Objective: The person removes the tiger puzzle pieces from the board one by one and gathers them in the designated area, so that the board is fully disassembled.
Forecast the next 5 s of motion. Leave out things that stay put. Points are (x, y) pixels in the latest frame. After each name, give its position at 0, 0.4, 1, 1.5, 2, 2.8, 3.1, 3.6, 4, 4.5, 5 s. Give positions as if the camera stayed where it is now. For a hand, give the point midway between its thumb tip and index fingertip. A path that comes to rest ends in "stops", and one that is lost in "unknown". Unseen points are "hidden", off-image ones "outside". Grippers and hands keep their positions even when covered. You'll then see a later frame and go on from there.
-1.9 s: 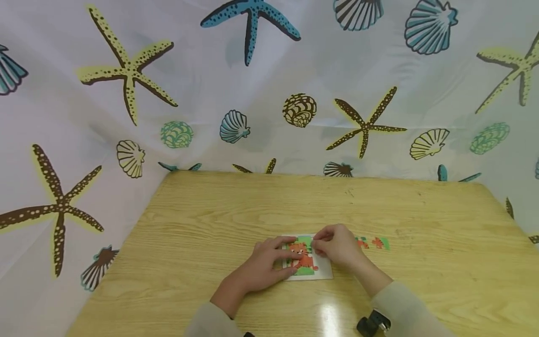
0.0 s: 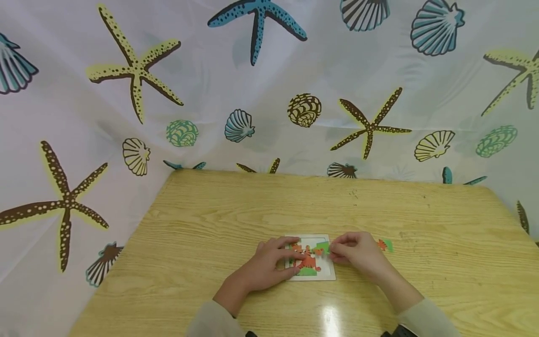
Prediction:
green puzzle piece with orange tiger ear: (322, 248) (328, 251) (336, 254) (342, 256) (347, 258) (346, 260) (346, 260) (346, 260) (346, 260) hidden hidden
right hand: (311, 238) (316, 241) (323, 245) (330, 246) (334, 248) (338, 250) (335, 248) (329, 247) (324, 249) (316, 250) (308, 251)

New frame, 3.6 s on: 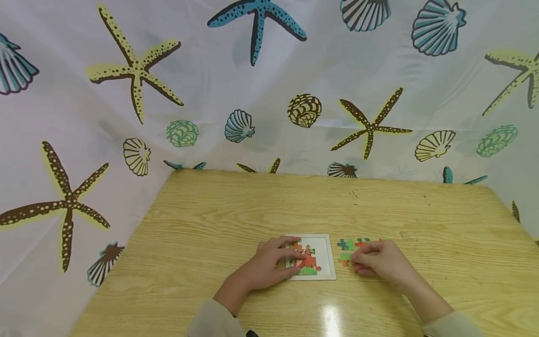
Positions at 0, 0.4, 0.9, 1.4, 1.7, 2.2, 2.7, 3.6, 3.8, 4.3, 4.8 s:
right hand: (329, 247) (324, 248) (316, 250) (308, 250) (304, 249) (300, 246) (297, 246) (296, 246) stops

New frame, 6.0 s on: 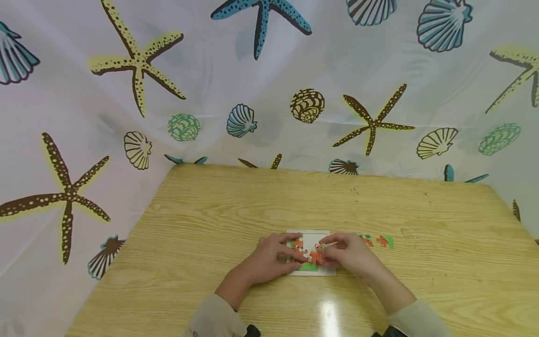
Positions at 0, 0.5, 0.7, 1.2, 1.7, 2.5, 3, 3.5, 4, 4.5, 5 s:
orange tiger face puzzle piece: (316, 256) (319, 255) (320, 255) (324, 253) (332, 251) (342, 246) (349, 244) (359, 246) (364, 246) (366, 248) (368, 250)
right hand: (302, 238) (305, 241) (306, 240) (311, 240) (318, 239) (328, 235) (334, 233) (341, 236) (346, 238) (350, 239) (352, 240)

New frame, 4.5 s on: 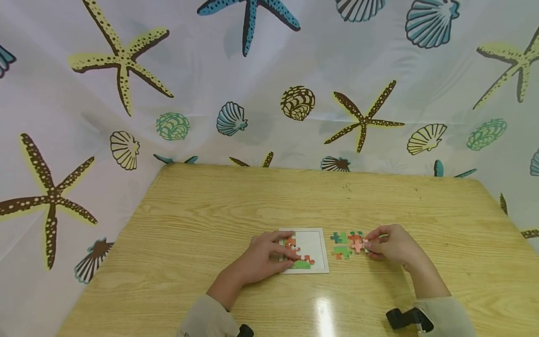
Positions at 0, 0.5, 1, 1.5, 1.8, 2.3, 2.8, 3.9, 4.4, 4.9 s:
right hand: (342, 236) (344, 237) (344, 241) (345, 243) (345, 243) (344, 243) (345, 239) (329, 233) (323, 227) (316, 229)

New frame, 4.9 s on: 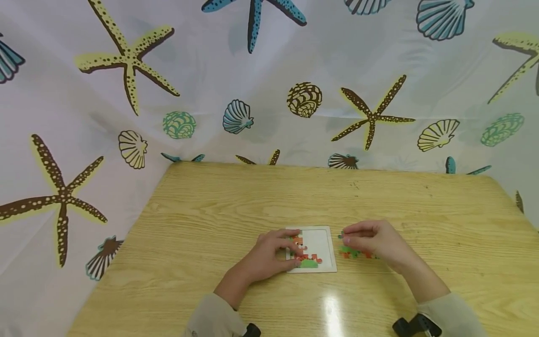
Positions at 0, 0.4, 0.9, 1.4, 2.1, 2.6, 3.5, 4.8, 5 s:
orange puzzle piece with green grass edge: (309, 262) (309, 262) (309, 262) (309, 262) (309, 262) (310, 263) (312, 262) (330, 249) (333, 247)
right hand: (323, 228) (316, 233) (305, 237) (302, 241) (300, 245) (298, 245) (300, 244) (317, 233) (320, 231)

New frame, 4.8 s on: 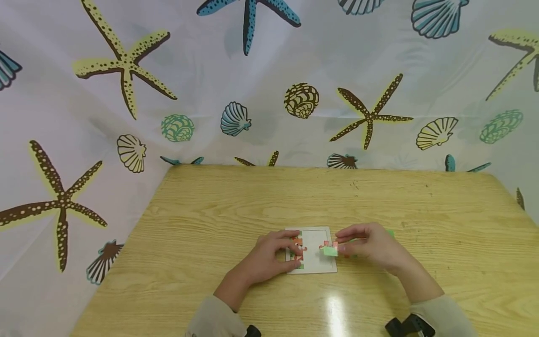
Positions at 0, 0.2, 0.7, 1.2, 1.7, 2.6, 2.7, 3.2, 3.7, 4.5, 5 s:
orange puzzle piece with green grass edge: (329, 249) (333, 247) (339, 244) (346, 242) (356, 239) (367, 238) (369, 239) (373, 243) (379, 242) (388, 247) (394, 247)
right hand: (317, 234) (319, 232) (326, 229) (330, 227) (339, 224) (348, 224) (349, 224) (354, 230) (358, 228) (366, 232) (372, 233)

